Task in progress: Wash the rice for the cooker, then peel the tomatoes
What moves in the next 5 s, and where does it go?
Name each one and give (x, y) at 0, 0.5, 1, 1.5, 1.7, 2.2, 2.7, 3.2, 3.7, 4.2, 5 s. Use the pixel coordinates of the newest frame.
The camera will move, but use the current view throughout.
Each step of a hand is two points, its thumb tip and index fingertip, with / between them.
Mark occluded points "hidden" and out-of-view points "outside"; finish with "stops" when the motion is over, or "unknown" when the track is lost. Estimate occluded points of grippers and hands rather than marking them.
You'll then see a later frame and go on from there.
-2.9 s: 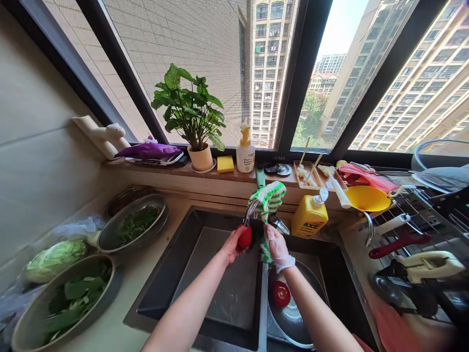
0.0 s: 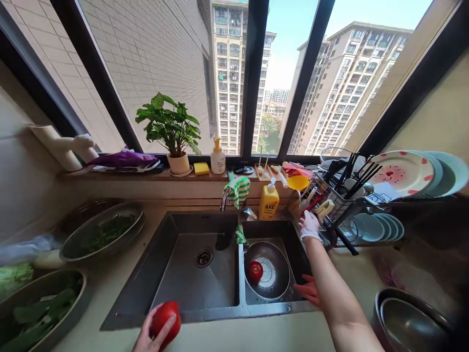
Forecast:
red tomato: (166, 321) (168, 330) (170, 340) outside outside outside outside outside outside outside outside
red vegetable peeler: (314, 202) (326, 200) (249, 258) outside outside outside outside outside outside outside outside
right hand: (307, 211)/(305, 210) (310, 202)/(311, 202) unknown

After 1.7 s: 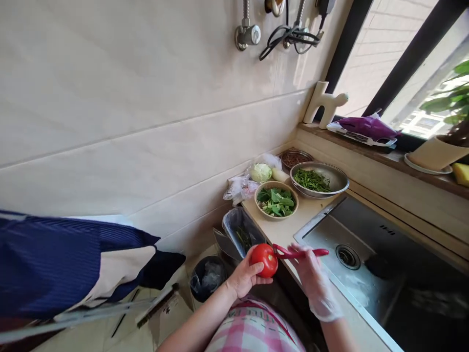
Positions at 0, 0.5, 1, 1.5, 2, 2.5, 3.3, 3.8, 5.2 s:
red tomato: (264, 261) (248, 240) (242, 236) (240, 239) (241, 236) (241, 238) (240, 234) (240, 231) (234, 229)
red vegetable peeler: (297, 254) (268, 229) (259, 227) (258, 226) (261, 223) (263, 221) (261, 218) (261, 215) (258, 212)
left hand: (265, 267)/(265, 249) (249, 245)/(247, 230) (246, 245)/(239, 227) (242, 248)/(241, 229) (241, 247)/(241, 225) (236, 240)/(243, 227) (235, 239)/(242, 226) (233, 237)/(242, 231) (229, 229)/(239, 220)
right hand: (308, 253)/(301, 251) (269, 226)/(265, 229) (257, 223)/(253, 223) (256, 221)/(252, 225) (259, 218)/(256, 223) (259, 217)/(256, 223) (258, 213)/(255, 220) (258, 211)/(254, 218) (254, 208)/(250, 216)

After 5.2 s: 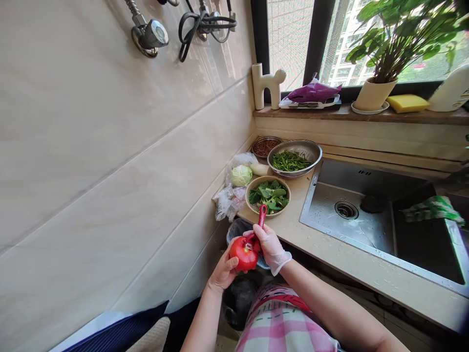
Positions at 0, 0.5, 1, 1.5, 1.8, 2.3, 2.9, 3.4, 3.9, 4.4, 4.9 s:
left hand: (238, 260)/(243, 239) (240, 261)/(239, 239) (246, 261)/(238, 237) (245, 260)/(236, 239) (239, 261)/(238, 239) (232, 266)/(237, 238) (240, 269)/(238, 240) (235, 266)/(233, 235) (226, 255)/(241, 245) (224, 240)/(244, 240) (224, 237)/(243, 238)

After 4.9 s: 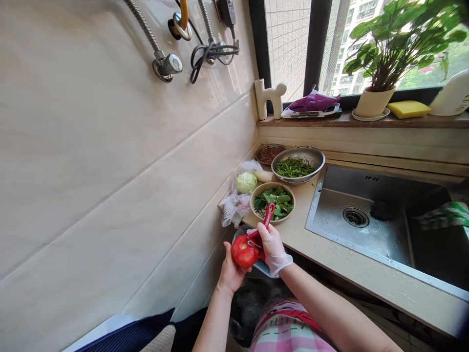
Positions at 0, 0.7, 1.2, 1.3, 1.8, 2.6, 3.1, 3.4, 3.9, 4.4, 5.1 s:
left hand: (229, 241)/(248, 243) (242, 266)/(238, 235) (239, 264)/(241, 237) (243, 266)/(238, 236) (241, 266)/(239, 236) (243, 270)/(244, 242) (248, 267)/(241, 240) (246, 272)/(240, 240) (238, 266)/(243, 239) (241, 271)/(245, 246) (247, 265)/(240, 241)

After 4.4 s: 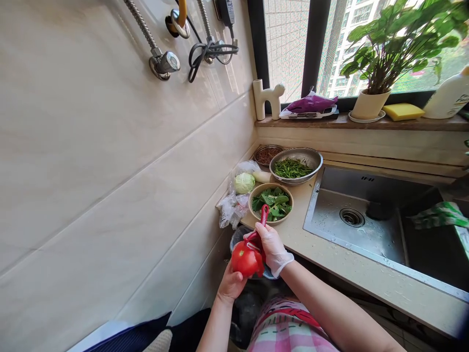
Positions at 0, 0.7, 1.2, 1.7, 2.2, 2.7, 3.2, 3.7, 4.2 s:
left hand: (240, 274)/(244, 247) (246, 268)/(239, 242) (243, 274)/(242, 242) (244, 278)/(241, 243) (240, 278)/(239, 244) (241, 271)/(239, 242) (236, 256)/(241, 237) (249, 257)/(240, 239) (242, 263)/(242, 240)

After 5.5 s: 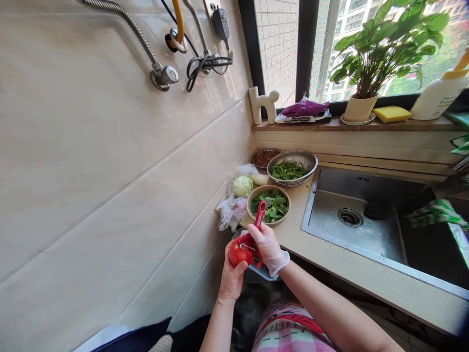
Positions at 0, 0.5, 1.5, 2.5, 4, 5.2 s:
left hand: (243, 262)/(236, 240) (238, 268)/(240, 244) (237, 267)/(238, 243) (236, 268)/(239, 248) (233, 258)/(237, 246) (239, 268)/(234, 244)
right hand: (249, 224)/(250, 231) (251, 222)/(254, 229) (250, 221)/(254, 229) (252, 220)/(254, 228) (254, 216)/(255, 224) (245, 219)/(248, 228)

